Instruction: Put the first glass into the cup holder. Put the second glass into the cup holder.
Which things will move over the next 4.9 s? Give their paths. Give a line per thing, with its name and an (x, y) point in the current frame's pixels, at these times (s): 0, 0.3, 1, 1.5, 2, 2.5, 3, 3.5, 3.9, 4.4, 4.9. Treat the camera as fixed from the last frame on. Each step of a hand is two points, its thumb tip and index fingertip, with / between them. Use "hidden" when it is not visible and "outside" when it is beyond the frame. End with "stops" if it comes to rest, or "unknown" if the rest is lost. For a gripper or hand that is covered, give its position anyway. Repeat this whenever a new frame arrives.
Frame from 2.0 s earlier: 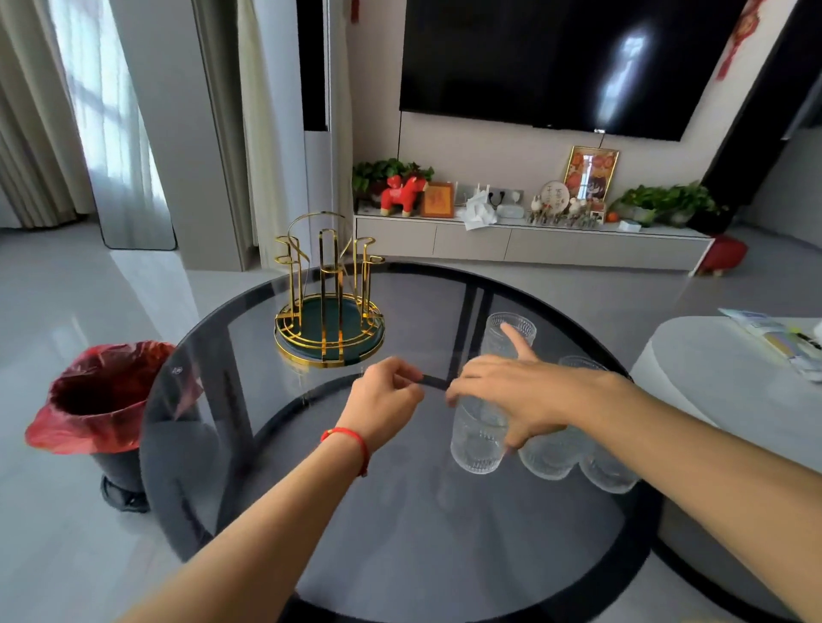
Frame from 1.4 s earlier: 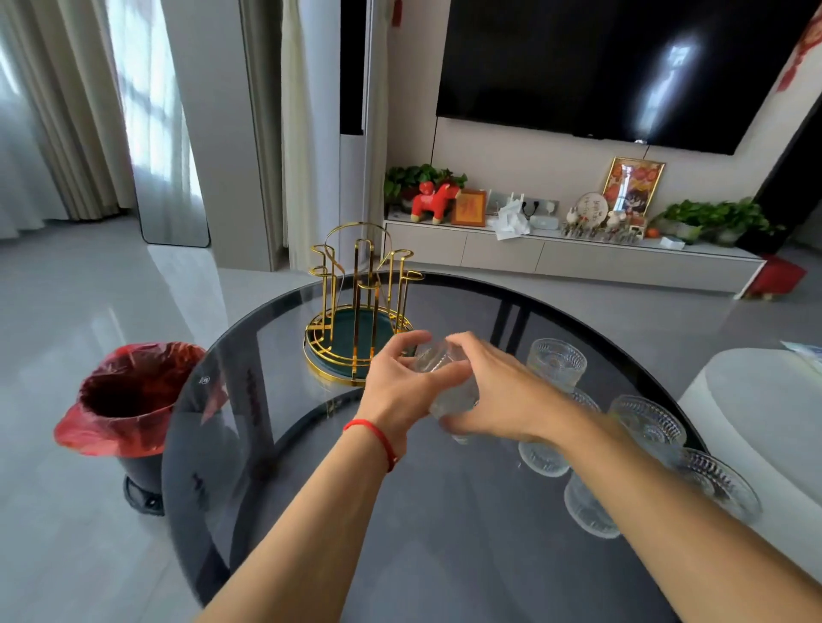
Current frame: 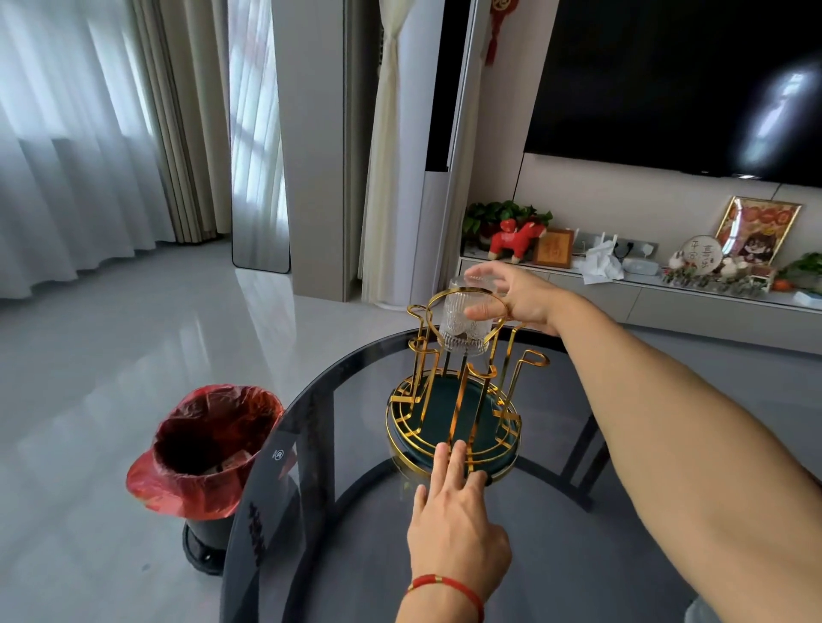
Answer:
ribbed clear glass: outside outside outside outside (662, 554) (567, 473) (561, 419) (447, 233) (426, 291) (416, 324) (414, 339)
left hand: (487, 518)/(487, 459) (489, 520)/(488, 461) (608, 601)/(614, 542) outside/(680, 603) (616, 529)/(636, 565) (616, 468)/(549, 415) (490, 476)/(488, 478) (486, 471)/(484, 489) (485, 468)/(480, 484) stops
right hand: (465, 316)/(464, 278) (467, 345)/(462, 296) (714, 560)/(691, 538) outside/(712, 548) (663, 584)/(681, 504) (549, 533)/(579, 428) (553, 438)/(585, 361) (426, 228)/(480, 200) (407, 286)/(448, 253) (406, 311)/(426, 279) (399, 297)/(421, 285)

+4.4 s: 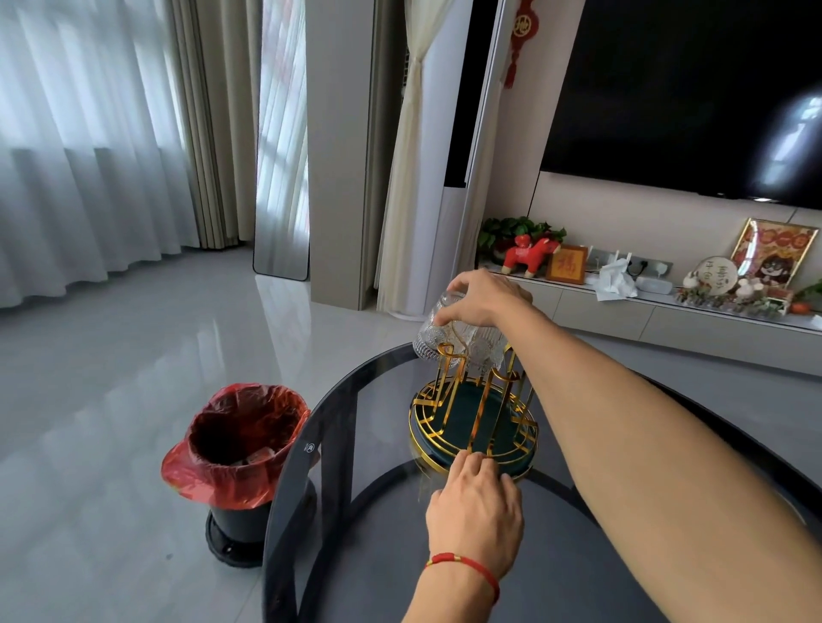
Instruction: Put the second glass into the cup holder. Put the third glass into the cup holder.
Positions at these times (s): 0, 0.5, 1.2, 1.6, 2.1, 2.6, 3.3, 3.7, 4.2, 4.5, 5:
ribbed clear glass: hidden hidden (744, 550) (742, 540) (649, 562) (638, 551) (588, 321) (542, 332) (528, 359) stops
left hand: (509, 470)/(501, 478) (508, 469)/(500, 479) (537, 526)/(540, 502) (579, 544)/(592, 526) (589, 517)/(595, 533) (656, 525)/(602, 473) (520, 516)/(507, 462) (526, 518)/(505, 467) (527, 524)/(508, 473) (530, 530)/(509, 481) (617, 571)/(584, 486)
right hand: (433, 318)/(451, 289) (428, 305)/(446, 294) (693, 494)/(707, 455) (717, 523)/(724, 474) (630, 572)/(645, 501) (594, 566)/(632, 482) (569, 308)/(624, 287) (523, 330)/(565, 293) (515, 365)/(531, 318) (518, 353)/(539, 311) (646, 580)/(615, 503)

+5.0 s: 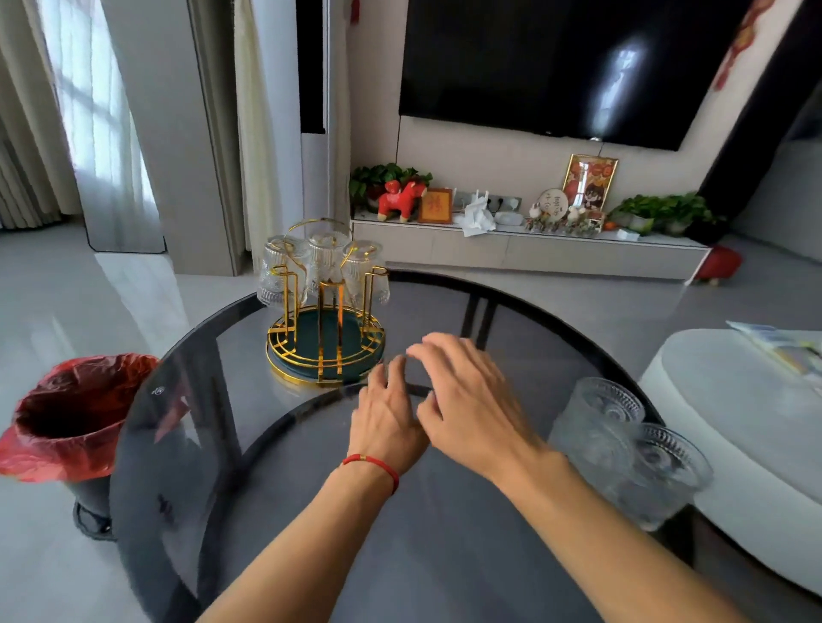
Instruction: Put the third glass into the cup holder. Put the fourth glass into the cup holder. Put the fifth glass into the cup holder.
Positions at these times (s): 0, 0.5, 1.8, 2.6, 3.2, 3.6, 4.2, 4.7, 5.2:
ribbed clear glass: (592, 459) (592, 459) (415, 413) (293, 232) (286, 297) stops
ribbed clear glass: (604, 409) (604, 409) (604, 409) (604, 409) (604, 409) (604, 409) (588, 427) (527, 399) (442, 402)
left hand: (428, 409)/(406, 358) (499, 484)/(483, 419) (392, 359)/(389, 356) (348, 421)/(357, 381) (350, 413)/(349, 384) (360, 400)/(355, 382) (444, 418)/(448, 396) (458, 408)/(453, 407) (461, 393)/(425, 355)
right hand: (434, 401)/(414, 356) (564, 497)/(552, 398) (393, 423)/(422, 377) (271, 234)/(322, 193) (262, 299)/(309, 255) (303, 282)/(319, 272) (567, 410)/(599, 373) (525, 389)/(541, 346) (422, 434)/(439, 378)

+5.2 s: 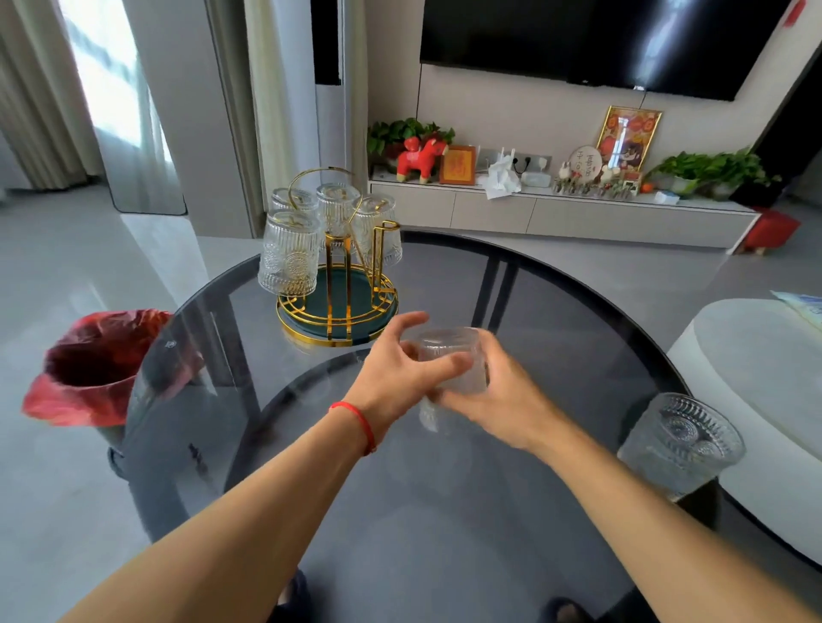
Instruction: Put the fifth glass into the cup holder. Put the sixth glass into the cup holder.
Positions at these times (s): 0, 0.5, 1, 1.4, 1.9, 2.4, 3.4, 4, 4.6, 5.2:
ribbed clear glass: (448, 362) (418, 199) (374, 234) (377, 253) stops
ribbed clear glass: (677, 446) (677, 446) (677, 446) (677, 446) (677, 446) (634, 444) (404, 309) (328, 219) (327, 264) (330, 264)
left hand: (468, 353)/(434, 314) (373, 369)/(357, 321) (359, 369)/(349, 323) (362, 370)/(349, 328) (418, 396)/(426, 355) (442, 416)/(462, 388) (349, 297)/(363, 297) (361, 372)/(349, 331) (361, 375)/(348, 329) (351, 377)/(352, 353)
right hand: (426, 393)/(446, 338) (391, 201)/(441, 174) (353, 246)/(396, 203) (362, 271)/(411, 220) (527, 391)/(531, 364) (603, 413)/(616, 384) (385, 307)/(415, 276) (305, 229)/(355, 191) (311, 258)/(343, 230) (352, 284)/(369, 242)

